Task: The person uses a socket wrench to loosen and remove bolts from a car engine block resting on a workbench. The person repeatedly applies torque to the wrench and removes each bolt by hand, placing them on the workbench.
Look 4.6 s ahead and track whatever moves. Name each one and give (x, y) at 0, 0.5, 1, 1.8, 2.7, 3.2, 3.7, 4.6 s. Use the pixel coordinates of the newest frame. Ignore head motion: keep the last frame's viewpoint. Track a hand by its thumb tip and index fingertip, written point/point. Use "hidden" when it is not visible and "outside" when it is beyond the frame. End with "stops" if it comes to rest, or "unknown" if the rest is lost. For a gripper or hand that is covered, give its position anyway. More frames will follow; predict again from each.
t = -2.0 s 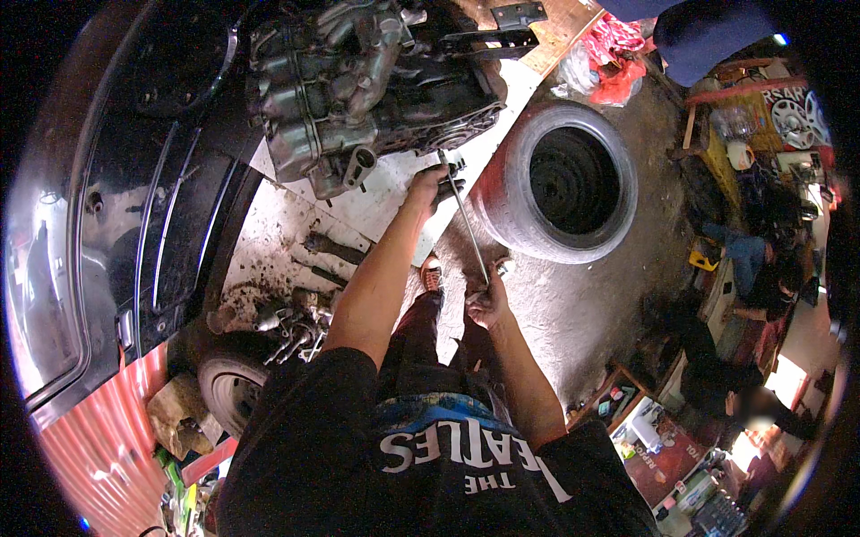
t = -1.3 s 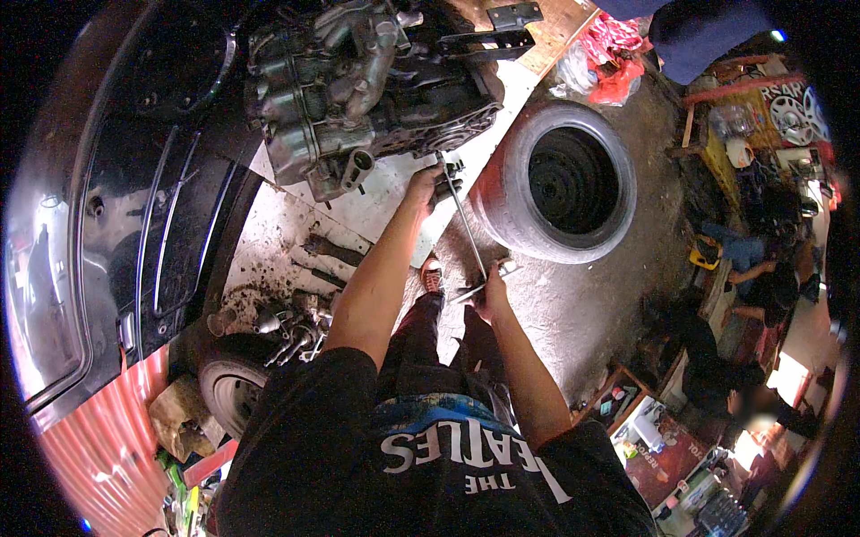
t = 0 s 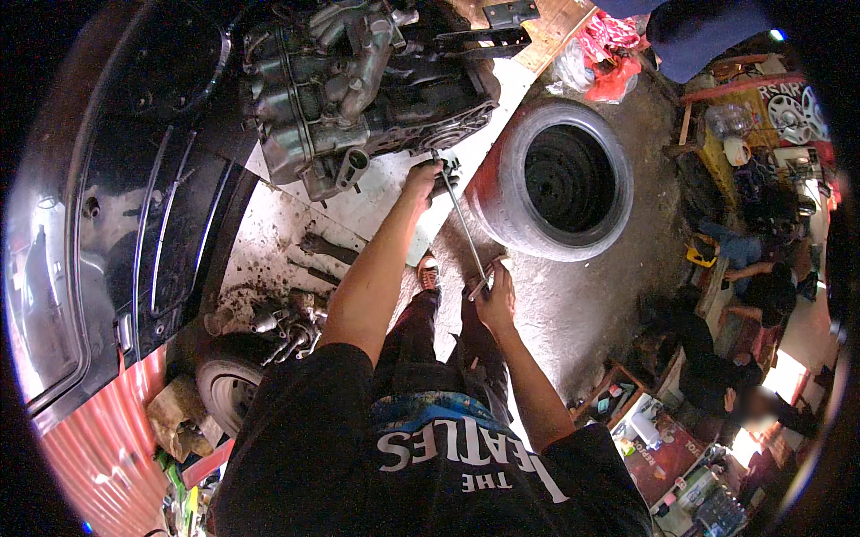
right hand: (474, 286)/(495, 264) (502, 265)/(480, 270) (490, 259)/(480, 267) (488, 265)/(467, 271) (500, 255)/(473, 260) (473, 264)/(473, 269) (495, 286)/(523, 268) (481, 288)/(502, 262)

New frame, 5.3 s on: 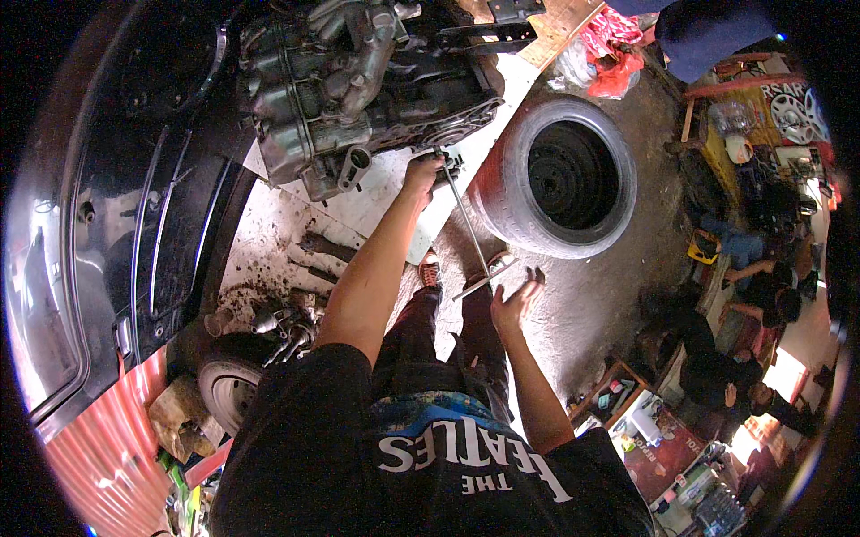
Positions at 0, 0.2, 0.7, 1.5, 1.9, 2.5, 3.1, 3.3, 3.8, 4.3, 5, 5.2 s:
right hand: (501, 284)/(531, 269) (471, 272)/(492, 247) (490, 258)/(471, 257) (489, 256)/(474, 259) (497, 274)/(527, 257) (500, 248)/(480, 258) (488, 272)/(496, 243) (472, 271)/(488, 255) (471, 262)/(471, 263) (488, 256)/(479, 260) (490, 249)/(484, 261) (479, 252)/(471, 255)

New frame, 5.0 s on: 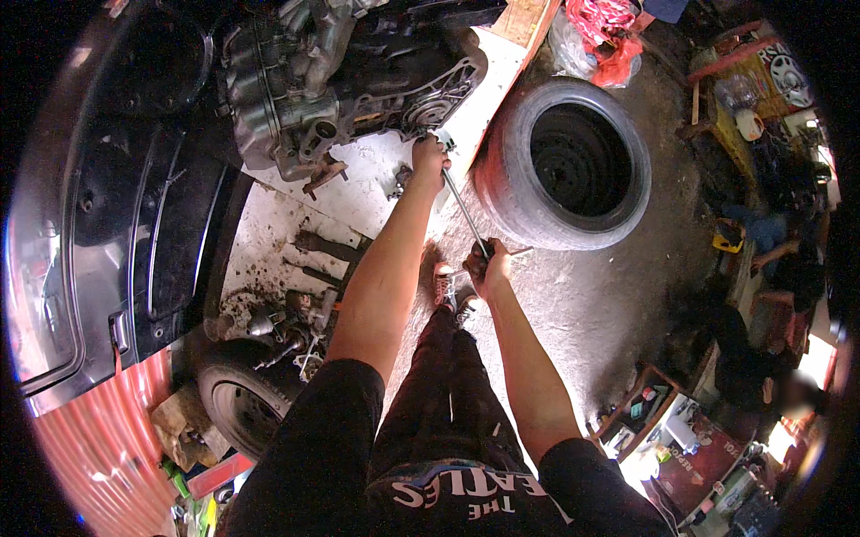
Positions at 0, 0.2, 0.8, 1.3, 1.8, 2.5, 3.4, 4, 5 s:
metal T-handle socket wrench: (461, 204) (457, 207) (511, 245) (520, 229) (528, 227) (520, 230) (508, 230) (502, 231) (480, 206)
left hand: (435, 135)/(437, 138) (432, 139)/(435, 140) (418, 161)/(415, 159) (445, 159)/(437, 149) (435, 162)/(428, 149) (435, 156)/(431, 153) (430, 137)/(425, 138) stops
right hand: (492, 238)/(485, 250) (480, 242)/(471, 245) (534, 290)/(529, 300) (541, 276)/(535, 283) (553, 273)/(550, 281) (548, 275)/(543, 282) (537, 272)/(536, 281) (533, 276)/(526, 279) (514, 257)/(508, 265)

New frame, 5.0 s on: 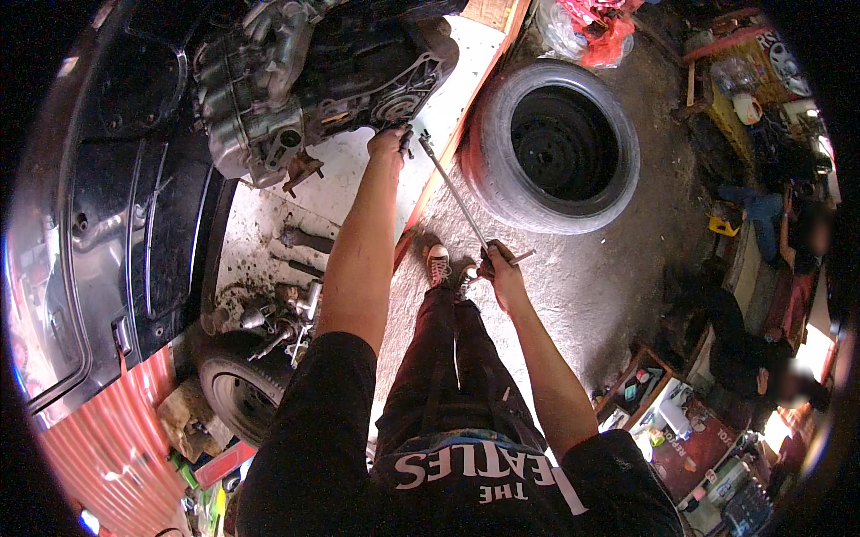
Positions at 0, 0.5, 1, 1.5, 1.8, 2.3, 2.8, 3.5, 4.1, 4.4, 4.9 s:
metal T-handle socket wrench: (456, 196) (444, 185) (443, 184) (438, 191) (442, 188) (439, 193) (443, 188) (452, 180) (485, 214) stops
left hand: (404, 128)/(402, 124) (400, 127)/(395, 124) (399, 126)/(399, 126) (423, 154)/(426, 153) (426, 150)/(427, 151) (423, 156)/(425, 155) (430, 153)/(428, 155) (409, 132)/(409, 132) (404, 121)/(400, 124) (404, 122)/(403, 126) (402, 124)/(395, 129)
right hand: (491, 246)/(485, 254) (477, 232)/(468, 238) (475, 230)/(467, 233) (462, 228)/(455, 235) (476, 257)/(505, 244) (473, 236)/(464, 250) (484, 227)/(475, 232) (496, 224)/(488, 234) (528, 258)/(519, 271) stops

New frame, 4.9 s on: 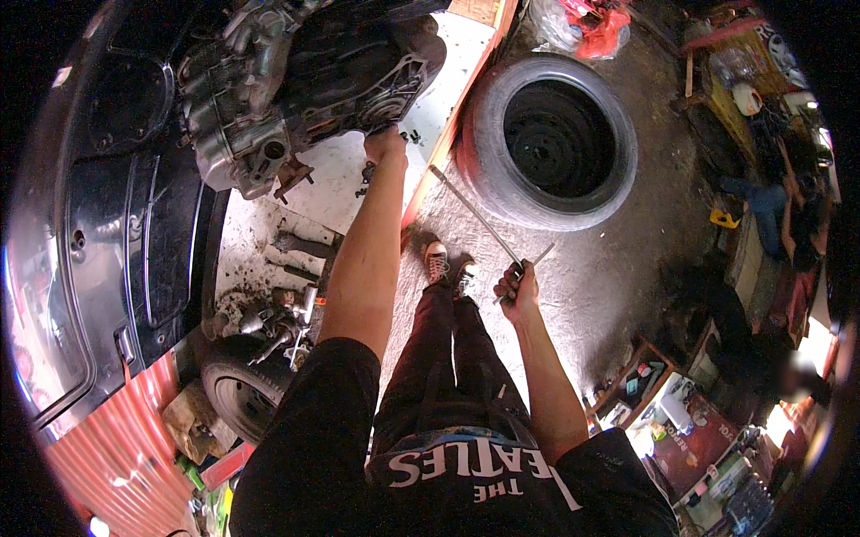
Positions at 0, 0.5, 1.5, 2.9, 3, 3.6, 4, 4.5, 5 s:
metal T-handle socket wrench: (477, 215) (472, 211) (445, 194) (435, 193) stops
left hand: (394, 125)/(387, 129) (386, 119)/(387, 124) (384, 133)/(385, 139) (410, 141)/(411, 141) (411, 141)/(411, 141) (405, 138)/(409, 140) (408, 140)/(414, 145) stops
right hand: (525, 259)/(517, 273) (520, 256)/(512, 269) (495, 239)/(484, 254) (473, 245)/(459, 254) (473, 245)/(459, 254) (469, 241)/(453, 248) (464, 259)/(479, 252) (480, 231)/(461, 249) (473, 238)/(468, 244)

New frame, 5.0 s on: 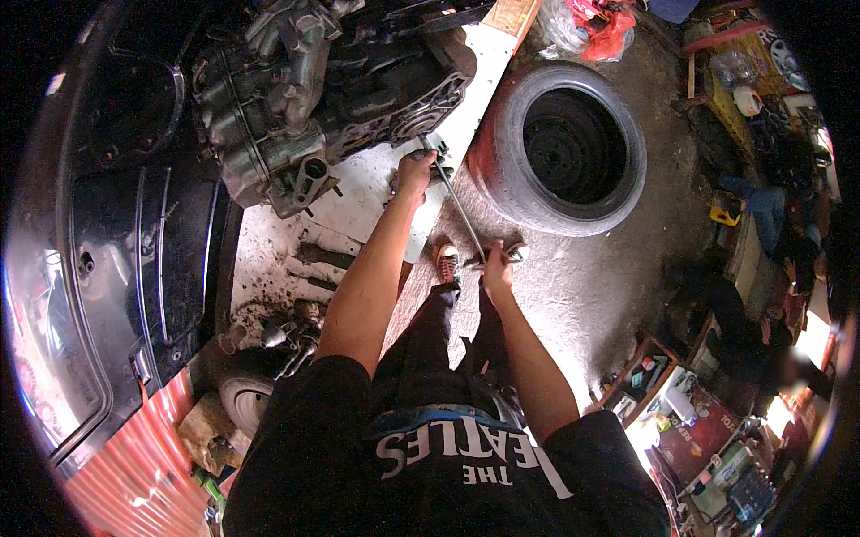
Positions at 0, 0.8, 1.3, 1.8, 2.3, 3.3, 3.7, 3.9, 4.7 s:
metal T-handle socket wrench: (457, 201) (460, 199) (461, 201) (461, 204) (460, 203) (516, 226) (547, 224) (550, 220) (531, 186)
left hand: (438, 150)/(435, 153) (428, 141)/(431, 141) (426, 138)/(427, 144) (428, 140)/(430, 145) (430, 140)/(433, 142) (432, 172)/(416, 167) (421, 170)/(410, 168) (420, 168)/(411, 168) (425, 116)/(403, 121)
right hand: (494, 246)/(488, 251) (504, 235)/(489, 247) (503, 239)/(488, 249) (503, 238)/(487, 248) (499, 238)/(484, 245) (536, 274)/(540, 276) (567, 273)/(571, 278) (564, 262)/(568, 267) (554, 241)/(556, 247)

